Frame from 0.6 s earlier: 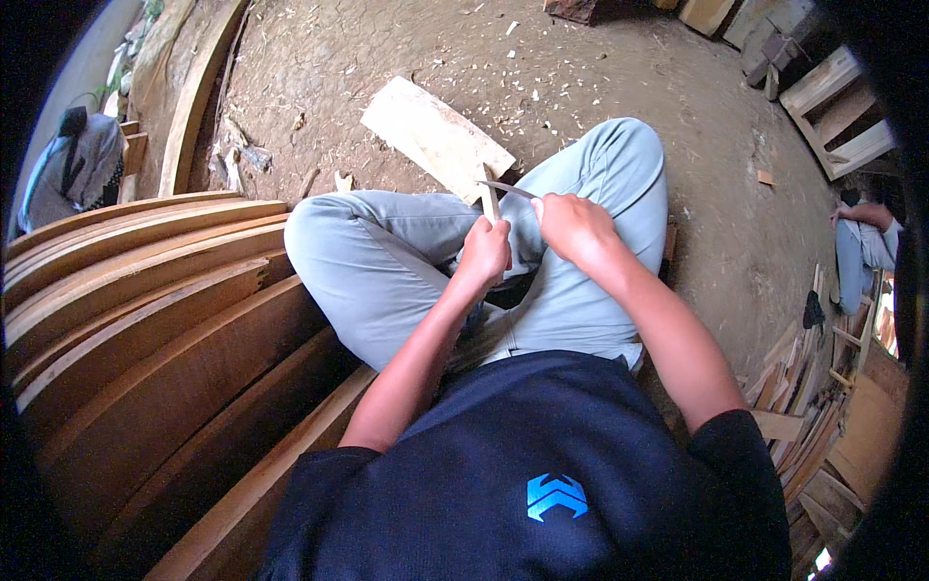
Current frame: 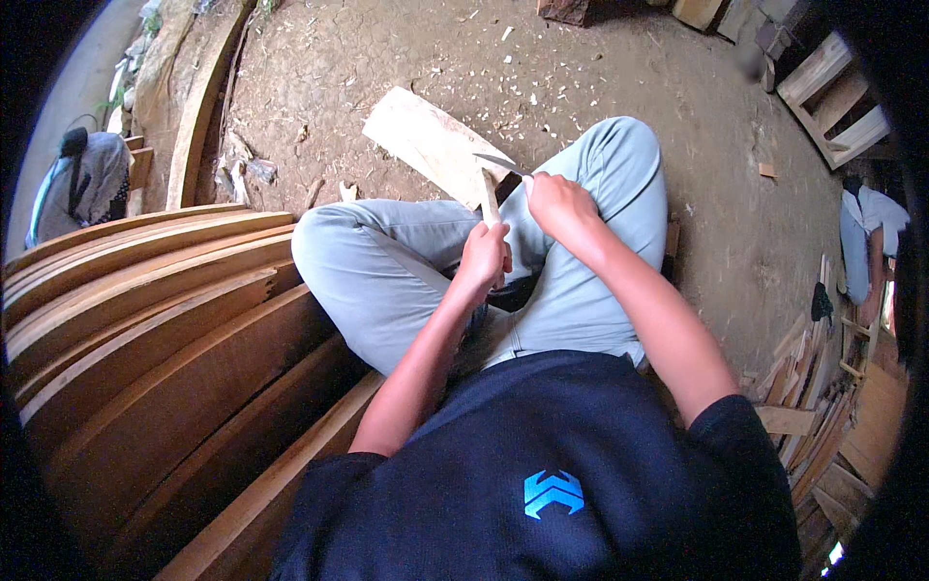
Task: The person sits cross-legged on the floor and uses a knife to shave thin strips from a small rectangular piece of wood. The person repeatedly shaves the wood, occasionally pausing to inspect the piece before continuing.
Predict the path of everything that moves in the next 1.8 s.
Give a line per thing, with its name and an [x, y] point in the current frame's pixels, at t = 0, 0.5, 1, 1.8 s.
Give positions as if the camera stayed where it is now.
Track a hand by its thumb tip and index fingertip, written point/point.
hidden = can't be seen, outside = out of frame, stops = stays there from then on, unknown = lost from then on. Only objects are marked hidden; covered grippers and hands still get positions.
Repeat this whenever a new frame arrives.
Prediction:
small rectangular wood piece: [489, 200] [489, 180] [507, 198] [501, 201]
carving knife: [517, 170] [524, 159] [541, 150] [542, 162]
left hand: [504, 223]/[505, 237] [494, 213]/[494, 230] [494, 209]/[513, 218] [483, 209]/[486, 189]
right hand: [531, 179]/[543, 195] [505, 173]/[516, 179] [517, 184]/[524, 177] [514, 178]/[520, 175]

